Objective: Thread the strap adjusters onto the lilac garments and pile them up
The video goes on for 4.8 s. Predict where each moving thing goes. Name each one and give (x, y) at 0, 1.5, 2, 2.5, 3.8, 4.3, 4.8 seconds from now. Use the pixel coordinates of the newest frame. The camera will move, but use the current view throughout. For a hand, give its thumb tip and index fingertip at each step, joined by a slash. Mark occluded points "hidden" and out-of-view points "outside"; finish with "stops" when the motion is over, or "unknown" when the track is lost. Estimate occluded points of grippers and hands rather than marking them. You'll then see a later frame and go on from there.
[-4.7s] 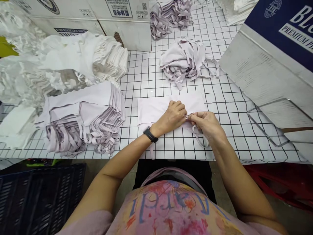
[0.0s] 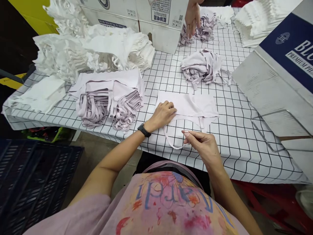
bundle of lilac garments: (202, 67) (198, 43) (196, 6) hidden hidden hidden hidden
left hand: (176, 113)/(175, 113) (194, 49)/(195, 35) (194, 22)/(187, 4) unknown

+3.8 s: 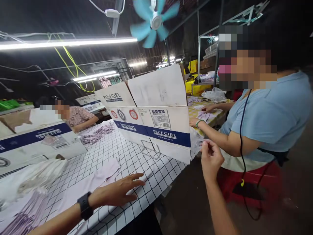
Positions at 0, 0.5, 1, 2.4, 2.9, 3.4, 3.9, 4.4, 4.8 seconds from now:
bundle of lilac garments: hidden hidden hidden (230, 136) (201, 168) (111, 138) (107, 146) stops
left hand: (131, 199)/(146, 185) (154, 198)/(165, 181) (167, 195)/(177, 180) (205, 118)/(229, 120) (188, 161)/(203, 159) (97, 139)/(105, 134) (97, 145)/(97, 140) (75, 177)/(78, 171) (71, 228)/(72, 230)

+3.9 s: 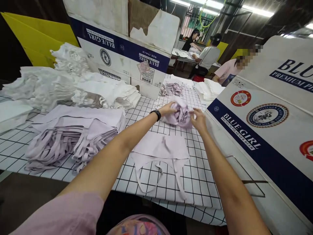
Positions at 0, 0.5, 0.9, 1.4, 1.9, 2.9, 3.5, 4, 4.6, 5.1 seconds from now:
left hand: (179, 110)/(177, 101) (157, 131)/(158, 125) (150, 187)/(147, 185) (145, 198)/(144, 200) (141, 198)/(143, 200) (144, 173)/(145, 173) (152, 153)/(153, 154) (153, 154)/(151, 156) (152, 152)/(149, 158) (151, 154)/(150, 158)
right hand: (192, 114)/(189, 112) (190, 148)/(188, 144) (169, 171)/(166, 170) (159, 168)/(160, 169) (155, 164)/(156, 161) (152, 164)/(153, 165) (153, 158)/(153, 162) (151, 155)/(152, 161) stops

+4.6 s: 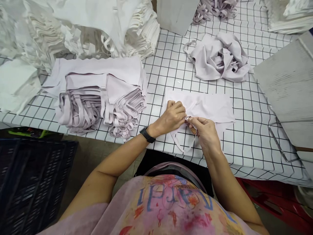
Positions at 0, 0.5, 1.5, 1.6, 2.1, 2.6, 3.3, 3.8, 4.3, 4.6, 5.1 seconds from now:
right hand: (187, 117)/(189, 124) (187, 119)/(190, 126) (190, 119)/(195, 127) (188, 120)/(194, 128) (186, 120)/(192, 126) stops

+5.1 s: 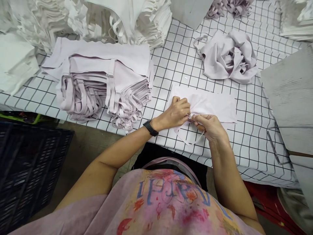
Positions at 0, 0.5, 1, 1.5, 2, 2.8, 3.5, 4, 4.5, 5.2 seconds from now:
lilac strappy camisole: (203, 106) (203, 106) (205, 108) (213, 115) (226, 123) (207, 109) outside hidden hidden (88, 54)
left hand: (189, 113)/(185, 118) (188, 113)/(185, 118) (188, 111)/(186, 116) (176, 110)/(187, 104) (174, 115)/(180, 104) (174, 90)/(176, 80) (195, 53)/(201, 52) unknown
right hand: (192, 117)/(196, 123) (192, 116)/(195, 121) (193, 117)/(192, 123) (181, 158)/(178, 150) (230, 129)/(222, 128) (228, 97)/(230, 100) unknown

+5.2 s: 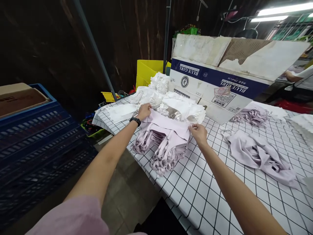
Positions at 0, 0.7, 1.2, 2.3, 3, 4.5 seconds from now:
lilac strappy camisole: (168, 125) (167, 127) (177, 131) stops
lilac strappy camisole: hidden hidden hidden outside outside (266, 223)
left hand: (149, 112)/(152, 109) (159, 123)/(159, 124) (162, 117)/(159, 114) outside/(294, 186) (295, 178)/(269, 172) (280, 197)/(270, 203)
right hand: (189, 127)/(191, 128) (179, 137)/(176, 131) (192, 149)/(191, 141) outside outside outside/(284, 190)

